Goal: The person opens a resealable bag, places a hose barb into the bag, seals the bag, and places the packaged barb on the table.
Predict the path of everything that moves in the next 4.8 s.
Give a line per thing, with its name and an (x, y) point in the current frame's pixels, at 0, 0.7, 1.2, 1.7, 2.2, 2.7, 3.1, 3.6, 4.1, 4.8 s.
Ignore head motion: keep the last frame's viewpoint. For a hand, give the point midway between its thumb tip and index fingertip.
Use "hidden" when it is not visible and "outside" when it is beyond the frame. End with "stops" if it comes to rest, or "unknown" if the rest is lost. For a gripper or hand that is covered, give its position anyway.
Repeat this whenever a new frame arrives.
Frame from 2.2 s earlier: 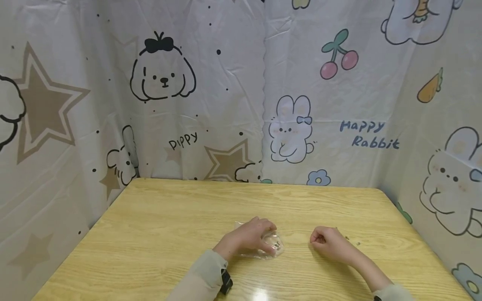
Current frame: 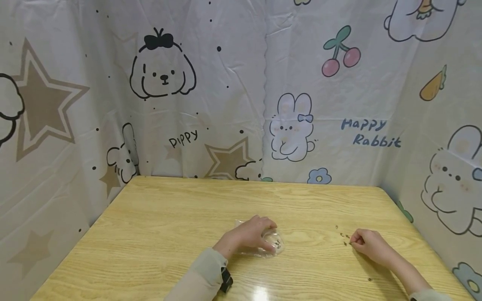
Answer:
small metal hose barb: (350, 243) (350, 244) (349, 243) (342, 237) (325, 234) (306, 232) (291, 234) (278, 239) hidden hidden
right hand: (348, 241) (349, 242) (348, 240) (340, 236) (323, 231) (306, 229) (291, 231) (279, 236) (283, 236) (320, 237)

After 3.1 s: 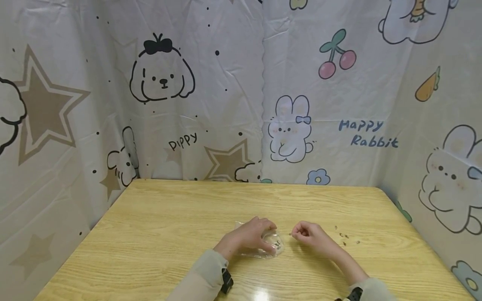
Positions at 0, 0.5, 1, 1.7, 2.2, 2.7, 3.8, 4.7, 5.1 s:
small metal hose barb: (290, 234) (278, 239) hidden hidden hidden hidden hidden hidden hidden
small metal hose barb: (344, 243) (344, 243) (344, 243) (344, 243) (344, 243) (344, 243) (341, 244) (338, 242) (329, 238)
right hand: (291, 232) (278, 237) (282, 236) (319, 238) (339, 238) (340, 241) (339, 244) (336, 240) (327, 235)

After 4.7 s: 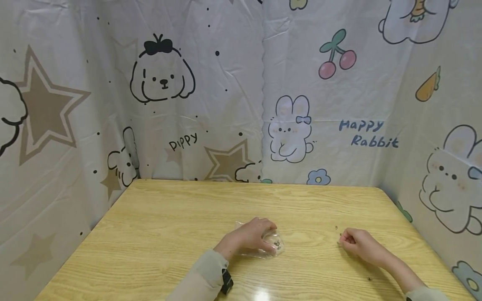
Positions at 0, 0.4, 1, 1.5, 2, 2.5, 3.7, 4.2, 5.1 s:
small metal hose barb: (338, 242) (329, 238) (310, 232) (290, 233) (278, 239) hidden hidden hidden hidden
small metal hose barb: (340, 234) (340, 234) (340, 234) (340, 234) (340, 234) (340, 234) (340, 234) (340, 235) (333, 241)
right hand: (337, 240) (327, 235) (309, 230) (291, 231) (278, 236) (280, 235) (337, 234) (339, 233) (332, 240)

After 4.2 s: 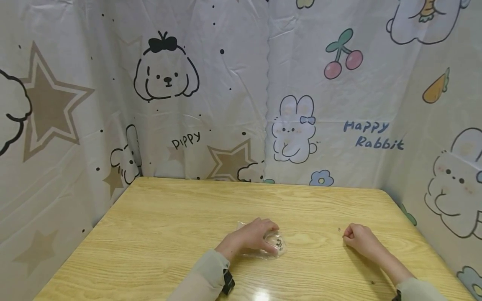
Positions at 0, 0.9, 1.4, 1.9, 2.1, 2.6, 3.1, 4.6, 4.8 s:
small metal hose barb: (343, 237) (336, 243) (331, 245) (313, 240) (304, 238) (286, 239) (279, 241) hidden hidden
right hand: (342, 235) (335, 242) (329, 243) (312, 238) (304, 237) (287, 236) (280, 237) (342, 240) (346, 240)

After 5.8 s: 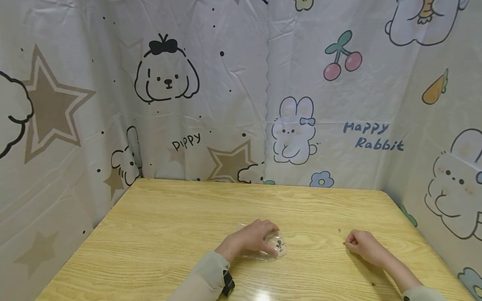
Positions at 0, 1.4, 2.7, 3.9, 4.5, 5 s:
small metal hose barb: (344, 243) (315, 237) (279, 243) hidden hidden hidden
right hand: (343, 242) (313, 235) (278, 240) (319, 240) (353, 246) (359, 245)

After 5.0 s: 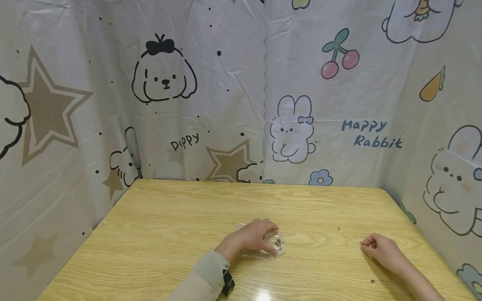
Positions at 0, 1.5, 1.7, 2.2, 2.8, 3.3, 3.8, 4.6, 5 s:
small metal hose barb: (361, 242) (348, 240) (342, 239) (322, 236) (292, 236) (278, 240) hidden hidden hidden
right hand: (358, 243) (346, 239) (340, 239) (320, 236) (293, 234) (277, 237) (277, 236) (308, 231) (325, 228)

